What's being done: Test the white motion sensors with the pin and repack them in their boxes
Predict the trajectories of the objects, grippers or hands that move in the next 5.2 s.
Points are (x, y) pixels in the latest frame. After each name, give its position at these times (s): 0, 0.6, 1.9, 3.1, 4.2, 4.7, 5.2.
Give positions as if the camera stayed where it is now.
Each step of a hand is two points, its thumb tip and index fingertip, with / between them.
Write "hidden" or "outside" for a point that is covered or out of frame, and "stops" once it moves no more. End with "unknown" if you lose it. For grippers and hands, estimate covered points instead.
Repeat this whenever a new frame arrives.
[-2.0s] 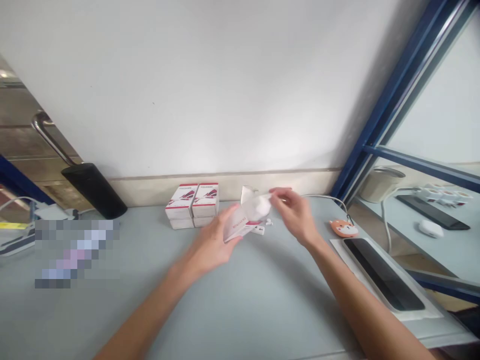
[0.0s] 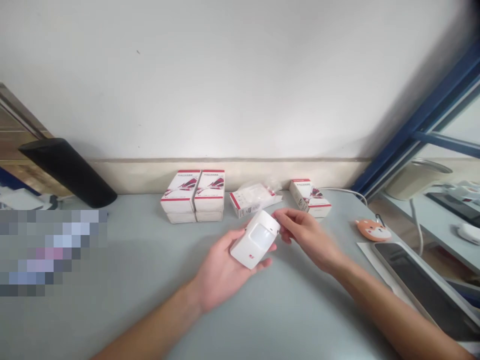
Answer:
white motion sensor with antenna: (255, 239) (257, 247) (238, 238) (245, 240) (222, 222) (225, 223) (228, 225)
clear plastic bag: (263, 192) (263, 192) (263, 192) (263, 192) (253, 191) (260, 191) (273, 195)
left hand: (245, 229)/(263, 224) (251, 234)/(270, 235) (235, 224)/(251, 229) (235, 227)/(257, 236) (216, 217)/(226, 212) (218, 217)/(235, 214) (217, 217)/(243, 224)
right hand: (278, 211)/(274, 227) (306, 188)/(311, 209) (338, 179)/(339, 195) (299, 204)/(287, 200) (266, 201)/(246, 181) (269, 198)/(259, 177) (284, 203)/(276, 186)

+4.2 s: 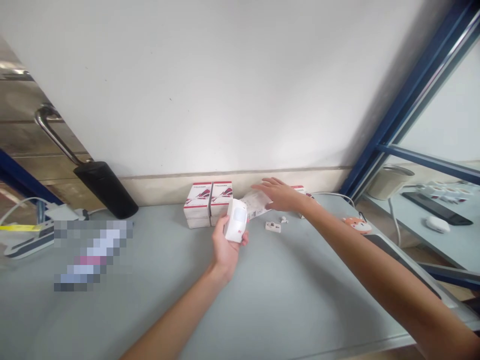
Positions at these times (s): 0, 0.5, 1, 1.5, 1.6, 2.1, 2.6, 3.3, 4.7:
white motion sensor with antenna: (236, 221) (239, 221) (243, 221) (247, 224) (249, 224) (250, 226) (251, 226) (248, 224) (246, 223)
clear plastic bag: (257, 197) (263, 197) (274, 198) (278, 200) (277, 202) (275, 205) (274, 201) (272, 194) (272, 194)
left hand: (232, 217)/(238, 214) (234, 217)/(246, 214) (234, 215)/(254, 219) (239, 216)/(259, 221) (240, 216)/(260, 222) (242, 219)/(263, 221) (245, 220)/(254, 208) (243, 218)/(256, 213) (242, 218)/(251, 208)
right hand: (268, 206)/(251, 189) (271, 202)/(261, 186) (283, 204)/(275, 191) (286, 202)/(277, 189) (285, 202)/(275, 191) (280, 214)/(266, 198) (274, 209)/(270, 209) (271, 219)/(270, 219) (270, 221)/(268, 222)

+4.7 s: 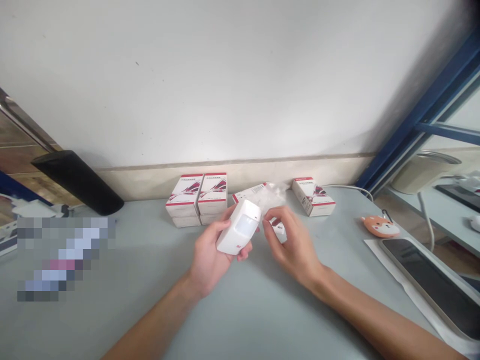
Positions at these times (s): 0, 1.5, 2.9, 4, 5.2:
white motion sensor with antenna: (239, 227) (249, 226) (249, 227) (228, 217) (255, 234)
clear plastic bag: (270, 194) (257, 203) (248, 226) (233, 217) (253, 240)
left hand: (233, 221)/(246, 207) (244, 226)/(247, 217) (254, 246)/(254, 221) (243, 222)/(244, 211) (246, 227)/(252, 214)
right hand: (269, 225)/(266, 226) (260, 222)/(254, 216) (254, 246)/(261, 239) (276, 214)/(256, 210) (274, 206)/(276, 221)

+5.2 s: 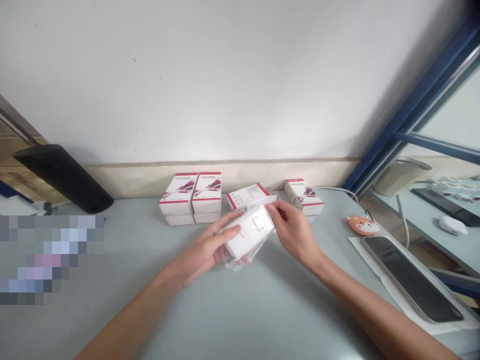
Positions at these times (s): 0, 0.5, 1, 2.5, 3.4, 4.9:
white and red sensor box: (249, 197) (249, 197) (249, 197) (239, 241) (233, 250) (233, 253)
white motion sensor with antenna: (248, 232) (248, 214) (240, 241) hidden (229, 247) hidden
clear plastic bag: (247, 237) (250, 214) (240, 241) hidden (229, 247) hidden
left hand: (241, 224)/(246, 213) (243, 218)/(240, 218) (229, 209)/(223, 243) (250, 258)/(233, 216) (224, 259)/(212, 235) (225, 255)/(222, 251)
right hand: (267, 205)/(269, 219) (273, 200)/(274, 213) (259, 257)/(257, 221) (256, 254)/(248, 225) (273, 220)/(271, 222) (234, 242)/(209, 231)

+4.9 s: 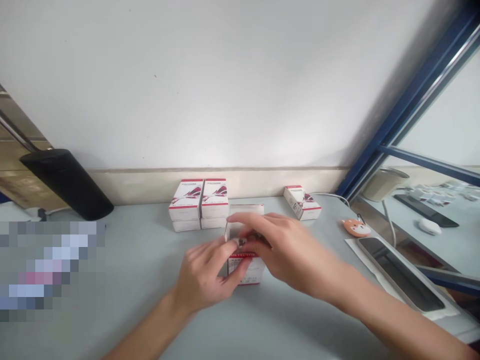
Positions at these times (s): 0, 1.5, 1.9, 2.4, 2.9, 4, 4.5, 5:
white and red sensor box: (245, 254) (257, 250) (258, 251) (255, 245) (258, 246) (256, 248) (233, 206) (182, 183)
left hand: (242, 254)/(239, 250) (248, 269)/(262, 248) (247, 268)/(259, 242) (249, 268)/(261, 245) (243, 263)/(240, 231) (241, 251)/(248, 239) (179, 205)/(175, 196) (170, 202)/(172, 193)
right hand: (250, 241)/(228, 231) (277, 242)/(277, 243) (270, 236)/(274, 240) (273, 246)/(268, 237) (273, 235)/(268, 217) (266, 258)/(261, 247) (239, 241)/(247, 207) (180, 204)/(166, 193)

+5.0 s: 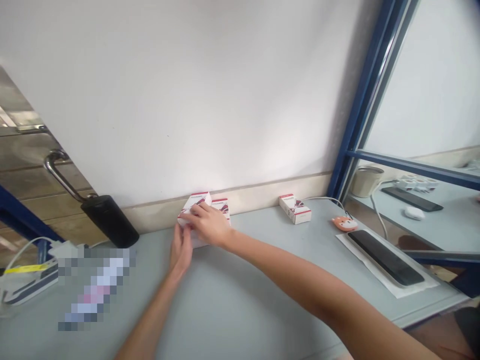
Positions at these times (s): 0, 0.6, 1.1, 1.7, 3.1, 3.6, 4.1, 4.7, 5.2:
white and red sensor box: (295, 209) (295, 209) (292, 205) (255, 228) (259, 257) (260, 252) (261, 248) (269, 230) (267, 225)
white motion sensor in plastic bag: hidden hidden hidden hidden (261, 260) (253, 249) (256, 245) (302, 200) (292, 207)
left hand: (187, 223)/(187, 216) (192, 224)/(187, 216) (192, 222)/(184, 215) (236, 231)/(231, 222) (265, 278)/(260, 250) unknown
right hand: (194, 223)/(183, 217) (194, 224)/(184, 214) (294, 207)/(301, 200) (269, 219)/(256, 226) (290, 244)/(276, 247) (267, 244)/(265, 239) (268, 232)/(268, 236) (311, 193)/(313, 197) (306, 197)/(309, 200)

